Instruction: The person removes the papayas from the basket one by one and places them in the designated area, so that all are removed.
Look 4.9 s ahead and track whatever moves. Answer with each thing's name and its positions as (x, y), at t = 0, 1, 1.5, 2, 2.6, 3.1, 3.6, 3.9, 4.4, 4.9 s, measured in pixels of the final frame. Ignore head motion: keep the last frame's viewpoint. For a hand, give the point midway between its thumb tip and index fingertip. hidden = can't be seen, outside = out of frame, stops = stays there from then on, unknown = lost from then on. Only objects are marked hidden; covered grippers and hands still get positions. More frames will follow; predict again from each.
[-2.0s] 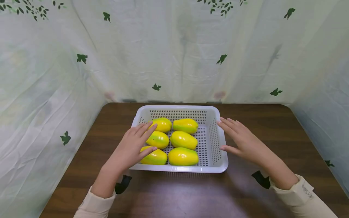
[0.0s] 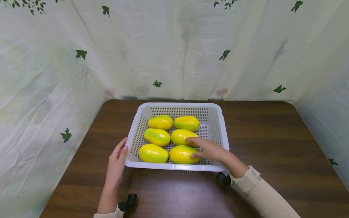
yellow-green papaya: (184, 155) (183, 151) (184, 141) (190, 134) (211, 123) (230, 122) (237, 125) (238, 128) (236, 131) (236, 131)
right hand: (182, 149) (183, 148) (185, 141) (192, 134) (213, 126) (231, 125) (238, 128) (237, 130) stops

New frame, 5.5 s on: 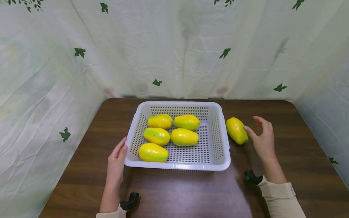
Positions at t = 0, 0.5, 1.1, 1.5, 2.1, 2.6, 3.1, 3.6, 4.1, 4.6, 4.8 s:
yellow-green papaya: (184, 137) (184, 137) (184, 137) (184, 137) (184, 137) (184, 137) (184, 137) (184, 137) (183, 132) (185, 121) (186, 117)
right hand: (244, 121) (237, 110) (206, 106) (194, 109) (181, 125) (179, 132) (180, 135) (180, 135) (180, 130) (184, 119) (185, 116)

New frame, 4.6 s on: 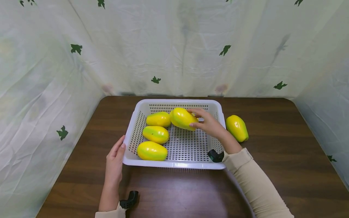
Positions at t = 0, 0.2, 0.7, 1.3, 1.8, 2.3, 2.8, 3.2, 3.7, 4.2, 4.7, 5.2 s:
yellow-green papaya: (184, 119) (185, 116) (189, 108) (205, 103) (228, 106) (247, 115) (255, 124) (255, 128) stops
right hand: (183, 118) (185, 114) (190, 108) (206, 105) (229, 107) (248, 114) (256, 123) (256, 126) (254, 128) (255, 127) (256, 122) (250, 112)

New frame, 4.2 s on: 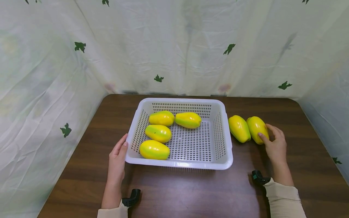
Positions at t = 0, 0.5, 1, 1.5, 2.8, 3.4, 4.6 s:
right hand: (259, 127) (260, 122) (254, 112) (241, 104) (189, 104) (185, 112) (186, 117)

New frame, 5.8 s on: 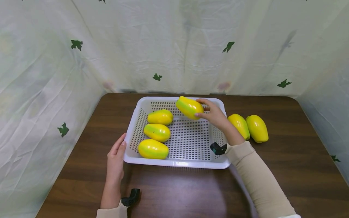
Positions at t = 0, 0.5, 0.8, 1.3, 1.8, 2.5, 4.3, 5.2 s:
yellow-green papaya: (189, 108) (188, 106) (191, 105) (201, 102) (218, 103) (246, 109) (275, 129) (276, 128)
right hand: (190, 107) (189, 106) (193, 105) (204, 104) (221, 107) (248, 111) (275, 130) (277, 130)

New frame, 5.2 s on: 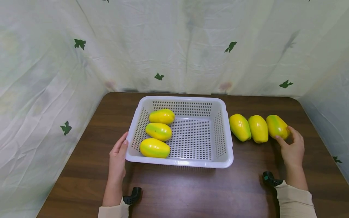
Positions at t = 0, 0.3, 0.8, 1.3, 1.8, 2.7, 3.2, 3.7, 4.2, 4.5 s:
right hand: (279, 130) (279, 128) (277, 120) (265, 107) (240, 100) (193, 98) (179, 102) (168, 108) (163, 111) (161, 113)

